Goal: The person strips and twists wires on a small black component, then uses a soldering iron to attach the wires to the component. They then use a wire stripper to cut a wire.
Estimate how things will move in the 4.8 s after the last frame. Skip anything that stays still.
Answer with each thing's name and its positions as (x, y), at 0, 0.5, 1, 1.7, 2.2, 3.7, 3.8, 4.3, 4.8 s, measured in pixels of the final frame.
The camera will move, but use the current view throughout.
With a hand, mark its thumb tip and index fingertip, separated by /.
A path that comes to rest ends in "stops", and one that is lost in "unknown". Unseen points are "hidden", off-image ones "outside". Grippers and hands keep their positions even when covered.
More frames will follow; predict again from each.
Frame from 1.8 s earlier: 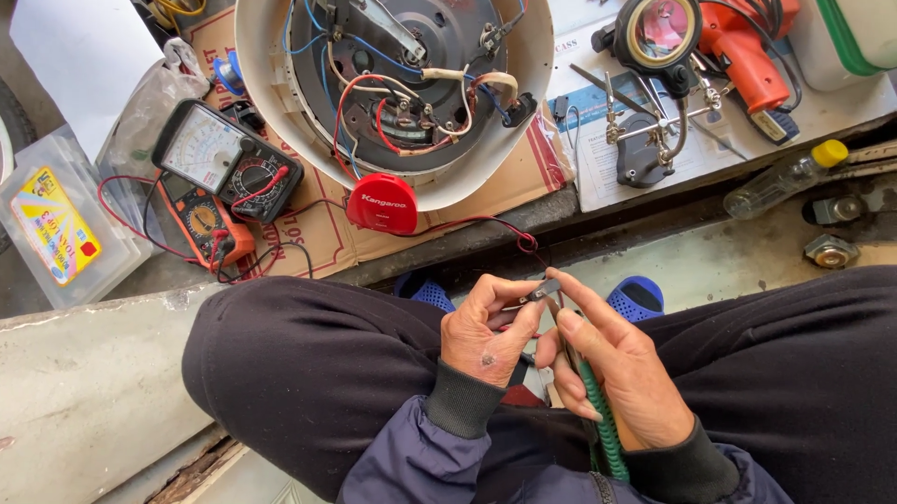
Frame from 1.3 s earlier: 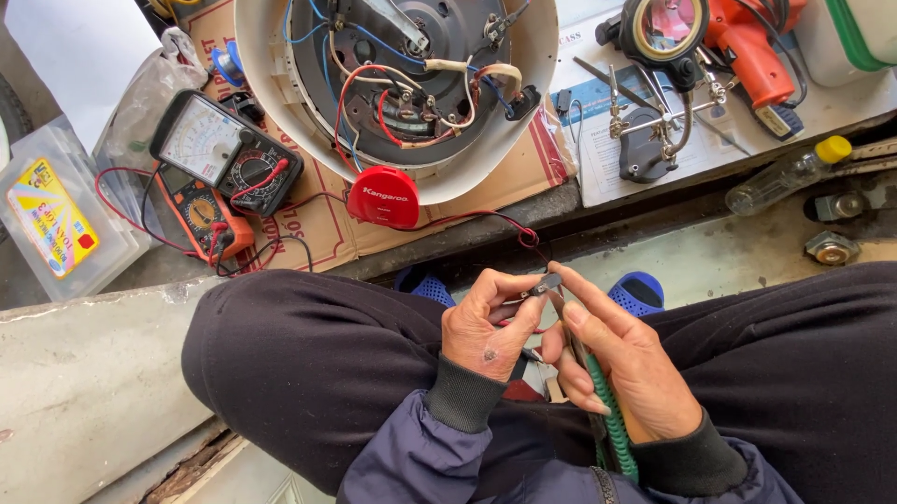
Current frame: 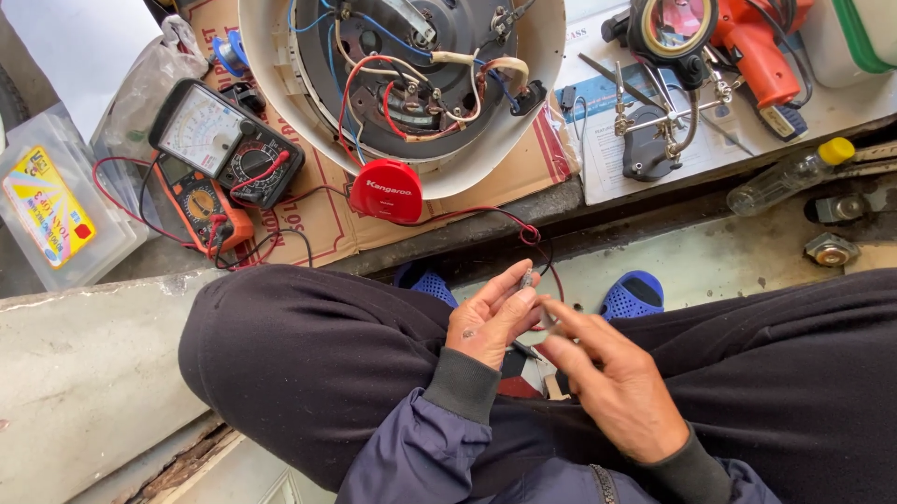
small black micro switch: (527, 281) (522, 291) (526, 294) (526, 290) (509, 276) stops
green utility knife: (549, 321) (579, 385) (576, 385) (580, 385) (524, 287) (631, 360) stops
left hand: (525, 299)/(524, 266) (514, 303)/(517, 277) (515, 304)/(519, 280) (514, 300)/(517, 277) (509, 286)/(500, 266) stops
right hand: (550, 353)/(539, 305) (555, 325)/(535, 289) (550, 319)/(529, 287) (556, 315)/(532, 287) (528, 295)/(527, 298) (521, 280)/(518, 278) stops

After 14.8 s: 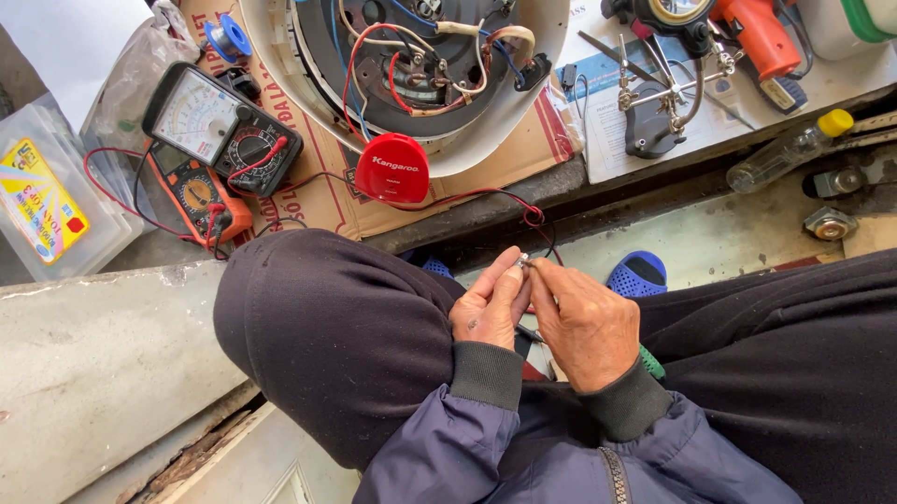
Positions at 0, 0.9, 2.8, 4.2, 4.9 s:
small black micro switch: (523, 260) (516, 272) (366, 171) (558, 76) (584, 100)
green utility knife: (646, 360) (587, 356) (599, 276) hidden (714, 41)
left hand: (522, 271)/(513, 251) (526, 284)/(506, 242) (344, 195)/(343, 157) (406, 20)/(416, 30) outside
right hand: (535, 270)/(532, 264) (570, 267)/(557, 268) (591, 260)/(590, 252) (601, 42)/(584, 46) (599, 58)/(577, 60)

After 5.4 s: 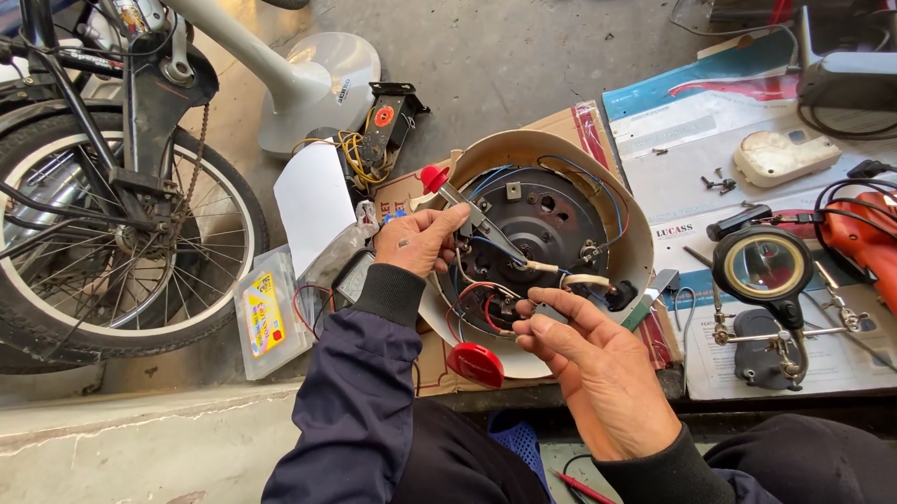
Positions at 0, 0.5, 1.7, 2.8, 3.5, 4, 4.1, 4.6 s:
small black micro switch: (548, 316) (524, 316) (510, 317) (510, 321) (511, 321) (514, 314) (513, 313) (523, 313)
left hand: (461, 210)/(456, 231) (454, 212)/(467, 221) (447, 210)/(470, 215) stops
right hand: (544, 324)/(533, 295) (534, 320)/(519, 303) (526, 317)/(506, 307) (515, 339)/(507, 306) (517, 339)/(507, 307) (525, 330)/(514, 307) (530, 327)/(517, 306) (547, 313)/(528, 306)

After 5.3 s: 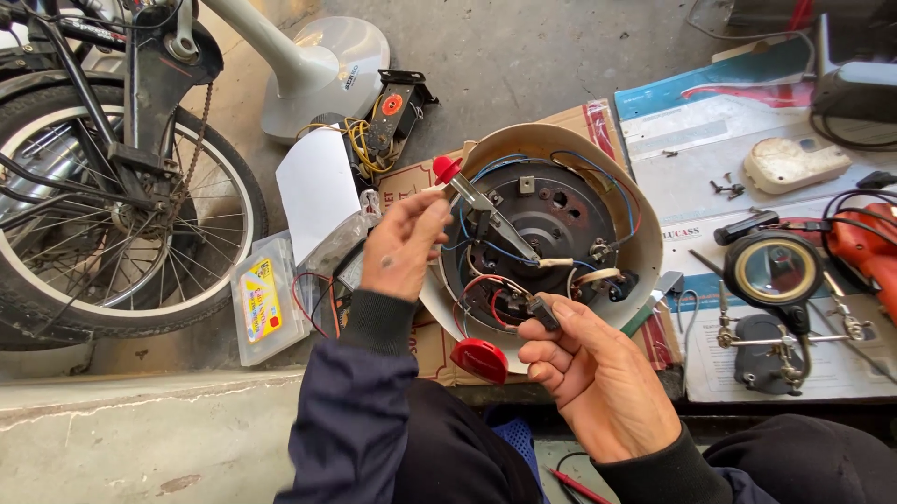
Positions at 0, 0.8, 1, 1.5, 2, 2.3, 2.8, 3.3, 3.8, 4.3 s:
small black micro switch: (544, 312) (567, 430) (559, 444) (454, 421) (464, 298) (469, 246) (468, 240) (456, 236) (448, 238) (459, 236)
opened Kangaroo rice cooker: (540, 244) (540, 244) (540, 244) (540, 244) (540, 256) (530, 257) (509, 256) stops
left hand: (440, 216)/(441, 204) (550, 446)/(556, 408) (539, 454)/(550, 425) (438, 415)/(452, 395) (426, 270)/(427, 246) (440, 267)/(447, 253) (438, 260)/(455, 250) (439, 252)/(456, 248) (444, 252)/(461, 247) (450, 251)/(469, 247)
right hand: (573, 311)/(541, 297) (582, 468)/(581, 426) (570, 482)/(573, 438) (460, 458)/(462, 406) (491, 245)/(490, 233) (470, 249)/(475, 245) (472, 249)/(477, 239) (463, 237)/(468, 234) (461, 227)/(463, 233) (476, 227)/(474, 241)

